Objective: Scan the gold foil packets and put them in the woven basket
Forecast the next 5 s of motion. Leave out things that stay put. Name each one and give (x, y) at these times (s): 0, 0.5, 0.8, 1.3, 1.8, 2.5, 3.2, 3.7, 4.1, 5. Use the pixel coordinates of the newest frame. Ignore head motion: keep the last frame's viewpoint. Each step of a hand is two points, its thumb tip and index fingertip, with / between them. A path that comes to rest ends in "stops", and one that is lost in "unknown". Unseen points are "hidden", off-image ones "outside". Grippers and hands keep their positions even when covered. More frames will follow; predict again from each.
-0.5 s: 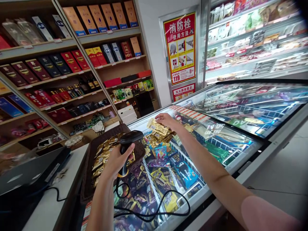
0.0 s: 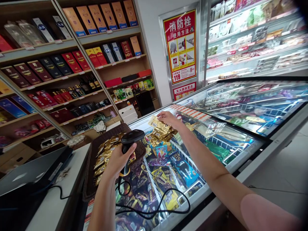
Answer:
black corded barcode scanner: (130, 139) (128, 140) (118, 142) (94, 149) (97, 148) (128, 137) (130, 137) (121, 140) (93, 153) (102, 144)
gold foil packet: (159, 124) (167, 123) (163, 126) hidden hidden hidden hidden hidden hidden hidden
gold foil packet: hidden hidden hidden (121, 155) (131, 143) (153, 124) (165, 123) (171, 123) hidden hidden
gold foil packet: hidden hidden hidden hidden hidden hidden hidden hidden (137, 149) (143, 129)
left hand: (137, 144)/(134, 149) (135, 145)/(131, 151) (126, 146)/(124, 150) (103, 153)/(102, 157) (107, 148)/(108, 153) (135, 140)/(133, 145) (138, 141)/(135, 146) (129, 144)/(126, 149) (104, 156)/(101, 161) (112, 147)/(111, 151)
right hand: (158, 119)/(158, 118) (170, 122)/(167, 120) (166, 124)/(164, 123) (116, 159)/(125, 154) (135, 147)/(134, 141) (156, 123)/(157, 120) unknown

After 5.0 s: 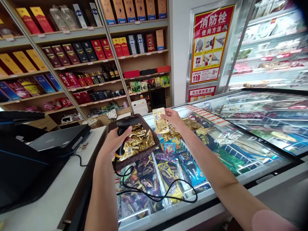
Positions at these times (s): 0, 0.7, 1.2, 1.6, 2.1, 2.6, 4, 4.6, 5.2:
black corded barcode scanner: (125, 124) (148, 126) (140, 125) (117, 125) (118, 125) (127, 125) (141, 124) (101, 128) (107, 125)
gold foil packet: (160, 120) (174, 123) (165, 128) hidden hidden hidden hidden hidden hidden
gold foil packet: hidden hidden hidden (150, 138) (150, 129) (166, 125) (168, 133) (169, 136) (169, 136)
gold foil packet: hidden hidden hidden hidden hidden hidden hidden (138, 132) (142, 124)
left hand: (134, 129)/(130, 133) (156, 134)/(149, 137) (147, 132)/(142, 135) (126, 129)/(121, 133) (127, 129)/(123, 134) (136, 129)/(131, 134) (149, 129)/(144, 134) (111, 128)/(108, 133) (116, 127)/(114, 133)
right hand: (159, 116)/(160, 113) (170, 115)/(170, 115) (167, 126)/(165, 124) (152, 131)/(155, 128) (152, 134)/(154, 130) (167, 122)/(169, 126) (168, 128)/(169, 128) (138, 134)/(142, 134) (144, 125)/(143, 123)

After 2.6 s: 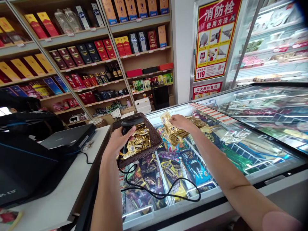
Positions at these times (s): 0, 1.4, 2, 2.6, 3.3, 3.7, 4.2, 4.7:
black corded barcode scanner: (129, 124) (142, 123) (104, 127) (109, 124) (148, 126) (148, 126) (153, 127) (149, 126)
gold foil packet: (168, 124) (170, 131) (171, 135) stops
gold foil packet: hidden hidden (140, 131) (144, 123) (176, 121) (175, 123) (174, 125) (172, 130)
left hand: (137, 128)/(133, 133) (150, 128)/(145, 133) (113, 128)/(111, 132) (118, 127)/(117, 132) (153, 133)/(148, 135) (155, 133)/(149, 136) (158, 133)/(150, 140) (155, 133)/(148, 138)
right hand: (169, 121)/(172, 124) (171, 126)/(171, 127) (141, 133)/(144, 133) (146, 124)/(145, 122) (173, 111)/(173, 111) (171, 114)/(171, 114) (169, 116)/(169, 116) (168, 122)/(167, 122)

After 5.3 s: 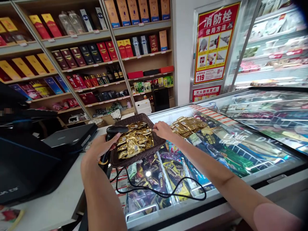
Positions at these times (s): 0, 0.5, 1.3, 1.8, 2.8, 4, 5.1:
black corded barcode scanner: (114, 132) (116, 128) (141, 120) (154, 122) (125, 125) (128, 122) (158, 125)
gold foil packet: hidden (134, 140) (169, 118) (173, 118) hidden hidden hidden
gold foil packet: hidden hidden hidden hidden hidden (162, 128) (171, 123)
left hand: (124, 135)/(117, 142) (123, 133)/(119, 138) (150, 124)/(144, 130) (161, 126)/(155, 133) (134, 129)/(128, 136) (137, 125)/(133, 131) (164, 130)/(156, 136)
right hand: (153, 130)/(154, 129) (134, 147)/(133, 138) (173, 124)/(172, 117) (180, 123)/(178, 117) unknown

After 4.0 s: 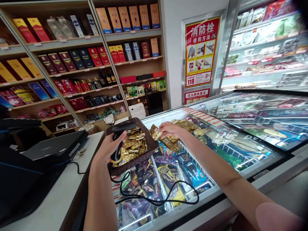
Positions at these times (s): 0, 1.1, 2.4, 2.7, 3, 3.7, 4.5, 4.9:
black corded barcode scanner: (120, 129) (150, 130) (124, 132) (113, 139) (107, 137) (134, 131) (151, 128) (144, 134)
gold foil packet: (156, 133) (164, 127) hidden hidden hidden hidden hidden hidden
gold foil packet: hidden hidden hidden hidden (127, 145) (158, 130) (172, 125) (193, 139)
left hand: (129, 132)/(126, 138) (157, 135)/(150, 142) (130, 139)/(123, 143) (122, 143)/(114, 149) (115, 140)/(111, 147) (140, 136)/(136, 140) (158, 134)/(151, 138) (154, 138)/(147, 144)
right hand: (157, 132)/(159, 130) (170, 128)/(167, 123) (180, 123)/(178, 121) (141, 140)/(141, 138) (125, 147)/(131, 142) (159, 130)/(160, 129) (174, 126)/(175, 125) (194, 136)/(192, 134)

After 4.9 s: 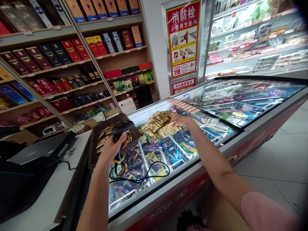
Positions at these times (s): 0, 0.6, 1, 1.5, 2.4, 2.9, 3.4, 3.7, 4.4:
black corded barcode scanner: (120, 130) (92, 145) (92, 153) (115, 140) (125, 138) (98, 144) (94, 151) (97, 150) (137, 138)
gold foil packet: hidden hidden (122, 139) (134, 129) (168, 136) hidden hidden hidden hidden
gold foil packet: hidden hidden hidden hidden hidden hidden (121, 141) (126, 129) (157, 126)
left hand: (127, 132)/(125, 138) (101, 145)/(99, 152) (101, 151)/(100, 159) (124, 143)/(124, 151) (131, 140)/(129, 148) (106, 144)/(105, 150) (101, 149)/(102, 155) (104, 149)/(104, 156) (142, 143)/(138, 150)
right hand: (170, 126)/(170, 125) (121, 137)/(126, 136) (119, 135)/(122, 133) (138, 128)/(138, 126) (172, 132)/(169, 131) (158, 124)/(157, 121) (120, 145)/(124, 135) (125, 133)/(127, 125) (153, 118)/(152, 119)

